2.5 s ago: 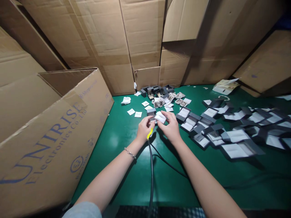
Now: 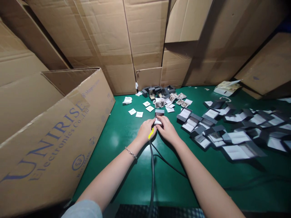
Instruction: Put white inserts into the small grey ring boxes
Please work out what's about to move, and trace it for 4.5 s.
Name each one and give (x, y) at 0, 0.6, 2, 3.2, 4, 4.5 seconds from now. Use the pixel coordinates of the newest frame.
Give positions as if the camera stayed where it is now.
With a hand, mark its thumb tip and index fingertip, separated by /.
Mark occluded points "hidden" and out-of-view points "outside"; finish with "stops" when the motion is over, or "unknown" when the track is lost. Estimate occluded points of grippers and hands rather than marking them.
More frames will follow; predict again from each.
right hand: (159, 124)/(155, 117) (163, 120)/(161, 120) (160, 121)/(157, 123) (167, 117)/(166, 121) (160, 121)/(158, 123) (159, 122)/(158, 124)

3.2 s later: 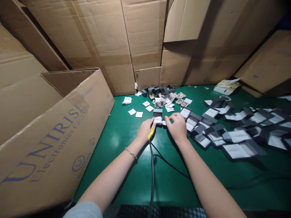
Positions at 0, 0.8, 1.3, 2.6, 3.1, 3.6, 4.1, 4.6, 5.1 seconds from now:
small grey ring box: (158, 117) (157, 117) (157, 117) (156, 117) (158, 118) (157, 120) (153, 123) stops
left hand: (155, 123)/(156, 118) (155, 124)/(157, 120) (154, 123)/(157, 120) (153, 122)/(156, 121) (157, 124)/(157, 121) (158, 127)/(151, 112) (157, 128)/(153, 117) stops
right hand: (167, 117)/(166, 121) (160, 121)/(158, 123) (159, 122)/(158, 124) (157, 127)/(153, 126) (162, 121)/(160, 122) (162, 122)/(160, 118) (160, 122)/(156, 118) (158, 122)/(155, 118) (159, 120)/(156, 118)

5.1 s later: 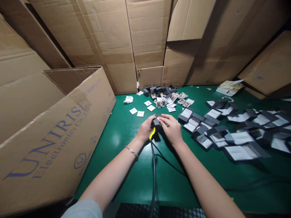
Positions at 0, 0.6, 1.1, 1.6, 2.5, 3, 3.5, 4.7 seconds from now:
small grey ring box: (156, 122) (161, 121) (160, 121) (158, 118) (152, 115) (153, 116) (155, 116) (159, 120)
white ring cushion insert: hidden hidden hidden (157, 124) (153, 118) (154, 118) (156, 120) (159, 125)
flat white lid insert: (172, 121) (172, 121) (172, 121) (172, 121) (172, 121) (166, 122) (165, 117) (162, 118)
left hand: (157, 127)/(156, 118) (158, 128)/(159, 119) (160, 125)/(155, 112) (157, 119)/(158, 120) (153, 116)/(152, 119) (153, 116)/(153, 118) (155, 117)/(156, 118) (158, 120)/(158, 121)
right hand: (161, 120)/(157, 118) (161, 120)/(162, 113) (164, 116)/(165, 116) (157, 120)/(158, 117) (171, 124)/(172, 124) (168, 124)/(164, 122) (166, 120)/(166, 117) (166, 120)/(162, 116)

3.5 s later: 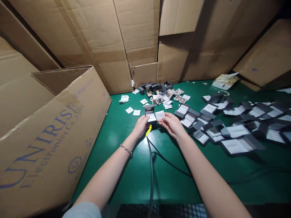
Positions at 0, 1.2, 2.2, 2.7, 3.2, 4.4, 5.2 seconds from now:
small grey ring box: (151, 114) (155, 118) (156, 119) (155, 117) stops
white ring cushion insert: (152, 118) (156, 123) (156, 125) (154, 122) stops
flat white lid insert: (160, 115) (156, 116) (156, 118) (155, 114) stops
left hand: (151, 116)/(152, 116) (154, 118)/(154, 119) stops
right hand: (162, 118)/(162, 114) (161, 118)/(158, 114) (161, 118)/(157, 116) (159, 118)/(155, 111) (156, 120)/(153, 112) (154, 120)/(153, 112) (153, 120)/(153, 114)

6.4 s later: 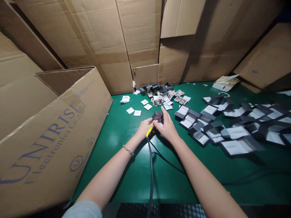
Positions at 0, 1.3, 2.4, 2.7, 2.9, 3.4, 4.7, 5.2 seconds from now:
small grey ring box: (157, 118) (156, 121) (157, 124) (155, 126) (155, 126) (155, 125) (158, 127) (165, 121)
white ring cushion insert: hidden (156, 123) (158, 126) (155, 126) (155, 126) (155, 126) (157, 130) (164, 123)
flat white lid insert: hidden (155, 115) (157, 116) (158, 116) (156, 118) (155, 119) (158, 122) (168, 116)
left hand: (157, 121)/(158, 123) (151, 122)/(152, 115) (154, 120)/(155, 118) (153, 118)/(155, 118) (153, 117)/(155, 117) (152, 116)/(154, 118) (157, 123)/(158, 119) (157, 122)/(158, 120)
right hand: (155, 122)/(161, 106) (163, 122)/(156, 119) (162, 118)/(157, 116) (161, 116)/(160, 114) (161, 117)/(159, 115) (159, 118)/(159, 117) (160, 121)/(157, 120) (170, 116)/(168, 111)

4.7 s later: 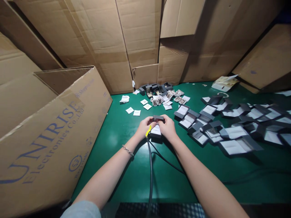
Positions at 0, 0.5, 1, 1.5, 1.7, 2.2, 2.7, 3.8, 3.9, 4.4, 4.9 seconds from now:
small grey ring box: (157, 127) (165, 121) (161, 122) (165, 120) (165, 120) (178, 126) (175, 129) (174, 127) stops
white ring cushion insert: (156, 130) (163, 123) (159, 126) (165, 124) (165, 124) (179, 129) (173, 129) (172, 130) (172, 130) (175, 127) (173, 127)
flat white lid insert: (157, 122) (167, 116) hidden hidden hidden hidden hidden (179, 124) (179, 123) (179, 120) (173, 122)
left hand: (157, 123)/(157, 119) (156, 122)/(157, 119) (156, 124)/(159, 122) (144, 118)/(145, 115) (145, 119)/(148, 116) (149, 120)/(154, 119) (150, 121)/(155, 120) stops
right hand: (160, 120)/(157, 120) (169, 115)/(167, 111) (162, 119)/(158, 112) (148, 129)/(146, 123) (150, 129)/(150, 123) (163, 130)/(163, 127) (180, 132)/(180, 129) (182, 125)/(184, 124) (183, 123)/(185, 119) (183, 116)/(178, 114) (177, 116)/(170, 118)

